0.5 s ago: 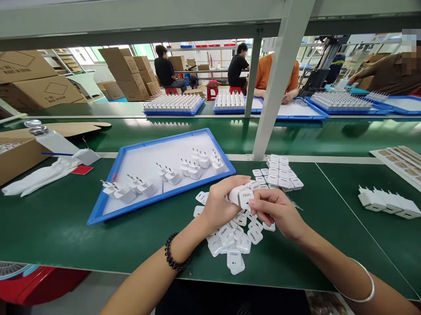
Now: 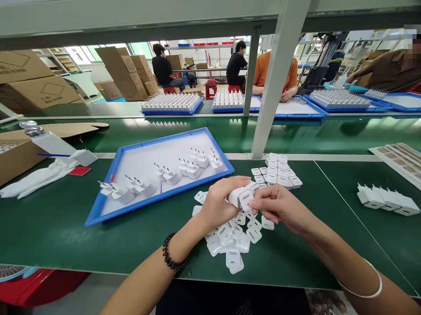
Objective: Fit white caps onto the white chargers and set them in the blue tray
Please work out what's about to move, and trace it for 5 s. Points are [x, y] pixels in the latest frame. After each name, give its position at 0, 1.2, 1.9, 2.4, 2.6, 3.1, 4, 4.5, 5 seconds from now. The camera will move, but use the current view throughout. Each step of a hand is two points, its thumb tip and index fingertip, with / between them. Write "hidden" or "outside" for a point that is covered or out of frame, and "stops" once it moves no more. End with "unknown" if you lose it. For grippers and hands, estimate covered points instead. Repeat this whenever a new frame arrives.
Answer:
pair of white chargers: [241, 196] [242, 195] [239, 193] [240, 194] [240, 194] [240, 193] [248, 200] [249, 199] [186, 138]
left hand: [252, 201]/[253, 186] [252, 199]/[253, 186] [252, 199]/[250, 182] [253, 199]/[250, 183] [252, 198]/[251, 183] [251, 198]/[250, 183] [254, 205]/[258, 191] [258, 205]/[256, 191] [186, 144]/[190, 139]
right hand: [247, 202]/[256, 217] [245, 198]/[251, 215] [248, 197]/[250, 212] [247, 198]/[254, 215] [247, 198]/[258, 215] [247, 199]/[259, 217] [241, 204]/[243, 184] [238, 206]/[242, 185] [253, 180]/[249, 174]

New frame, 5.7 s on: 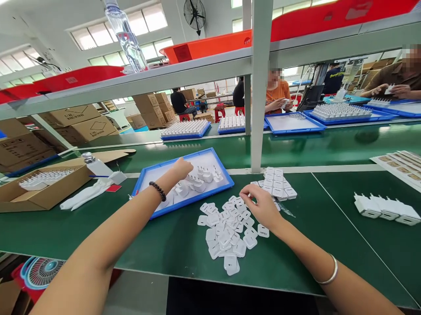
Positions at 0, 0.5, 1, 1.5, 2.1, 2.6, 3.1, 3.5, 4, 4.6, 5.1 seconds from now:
pair of white chargers: [181, 172] [171, 184] stops
pair of white chargers: [369, 207] [369, 207] [361, 197] [248, 190] [237, 206] [225, 190] [230, 196] [237, 214] [241, 217] [239, 215] [242, 218]
left hand: [192, 174]/[190, 173] [239, 200]/[244, 201] [233, 201]/[238, 202] [244, 210]/[249, 192] [235, 205]/[244, 193] [233, 195]/[231, 181] [238, 203]/[239, 191] [231, 212]/[249, 210] [234, 217]/[252, 212] [230, 215]/[248, 205] [234, 218]/[251, 207]
right hand: [244, 194]/[242, 200] [315, 170]/[325, 161] [349, 191]/[374, 186] [247, 200]/[249, 175] [239, 202]/[242, 180] [246, 197]/[244, 190] [246, 199]/[246, 192] [246, 209]/[244, 198] [239, 201]/[240, 201] [239, 202]/[237, 191] [242, 204]/[237, 195]

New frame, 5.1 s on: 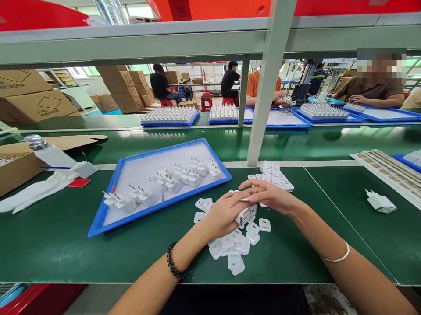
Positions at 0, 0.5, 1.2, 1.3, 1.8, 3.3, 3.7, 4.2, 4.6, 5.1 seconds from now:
left hand: [236, 215]/[255, 203] [236, 216]/[256, 208] [235, 216]/[250, 209] [236, 216]/[255, 206] [233, 210]/[248, 201] [232, 216]/[253, 204] [231, 215]/[253, 203] [240, 215]/[257, 206] [247, 216]/[257, 206] [243, 211]/[255, 201]
right hand: [248, 200]/[240, 190] [247, 200]/[240, 191] [243, 205]/[239, 198] [245, 203]/[240, 194] [246, 198]/[239, 195] [244, 197]/[249, 200] [249, 195]/[242, 198] [248, 195]/[249, 201] [252, 186]/[252, 191] [255, 184]/[257, 187]

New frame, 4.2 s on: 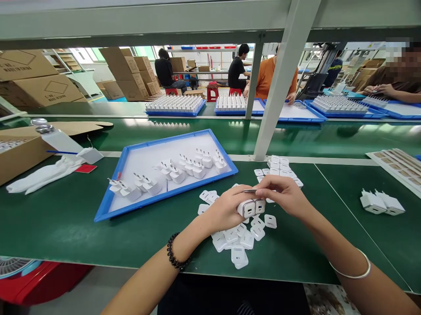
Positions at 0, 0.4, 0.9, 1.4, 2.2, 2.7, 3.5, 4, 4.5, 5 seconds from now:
pair of white chargers: [251, 207] [253, 208] [250, 204] [243, 194] stops
white square cap: hidden [255, 182] [262, 181] [262, 180] [252, 189] [252, 190] [253, 191] [252, 190] [252, 190] [258, 186]
thin translucent backing strip: [249, 191] [250, 191] [249, 187] [242, 182] [237, 181] [237, 181] [238, 179] [240, 178] [239, 179] [236, 177]
left hand: [245, 209]/[265, 201] [253, 211]/[265, 202] [250, 207]/[263, 197] [241, 193]/[253, 183] [247, 196]/[252, 181] [247, 197]/[253, 182] [255, 205]/[254, 184] [256, 204]/[254, 184] [253, 202]/[253, 183] [252, 200]/[251, 181]
right hand: [256, 190]/[257, 197] [261, 181]/[261, 186] [265, 179]/[267, 182] [263, 180]/[260, 175] [257, 189]/[261, 195] [253, 190]/[263, 197] [254, 190]/[266, 199] [252, 190]/[265, 199] [253, 188]/[264, 199] [262, 182]/[269, 196]

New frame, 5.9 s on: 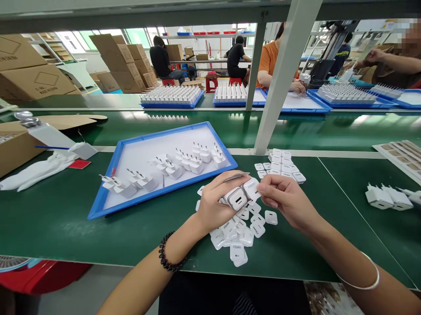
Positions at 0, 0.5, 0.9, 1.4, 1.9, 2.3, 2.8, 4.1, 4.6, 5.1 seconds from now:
pair of white chargers: [243, 194] [243, 195] [243, 194] [244, 193] [245, 195] [249, 200] [245, 192] [241, 191] stops
white square cap: [253, 189] [252, 189] [253, 189] [252, 188] [253, 189] [258, 196] [253, 188] [250, 184] stops
thin translucent backing strip: [235, 178] [236, 177] [237, 177] [237, 176] [239, 177] [243, 180] [238, 176] [234, 178] stops
left hand: [250, 198]/[253, 179] [253, 202]/[255, 181] [253, 202]/[255, 180] [255, 202]/[255, 180] [257, 204]/[256, 183] [263, 211]/[262, 190] [256, 201]/[255, 182] [245, 192]/[252, 178] stops
right hand: [257, 185]/[265, 198] [255, 185]/[268, 199] [254, 187]/[267, 199] [253, 188]/[266, 199] [249, 191]/[268, 197] [253, 181]/[261, 189] [275, 170]/[270, 175] [249, 193]/[255, 205] stops

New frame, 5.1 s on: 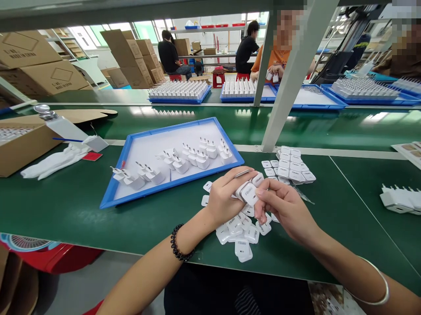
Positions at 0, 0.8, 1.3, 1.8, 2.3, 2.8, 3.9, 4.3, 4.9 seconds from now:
pair of white chargers: [248, 187] [250, 187] [251, 187] [251, 187] [257, 192] [254, 200] hidden hidden hidden
white square cap: [258, 179] [259, 180] [259, 181] [259, 181] [265, 188] hidden hidden hidden hidden
white square cap: [249, 193] [250, 192] [248, 191] [248, 190] [249, 196] [253, 202] hidden hidden hidden
thin translucent backing strip: [241, 173] [242, 172] [243, 172] [243, 172] [246, 177] [249, 180] hidden hidden hidden
left hand: [253, 189]/[261, 175] [252, 190]/[260, 177] [254, 189]/[260, 177] [254, 189]/[260, 177] [263, 198]/[265, 180] [263, 199]/[269, 187] unknown
right hand: [256, 190]/[263, 202] [255, 189]/[262, 201] [255, 191]/[263, 204] [256, 192]/[261, 204] [244, 200]/[260, 167] [259, 185]/[250, 177] [248, 187]/[242, 184] [259, 168]/[256, 164] [364, 188]/[385, 187]

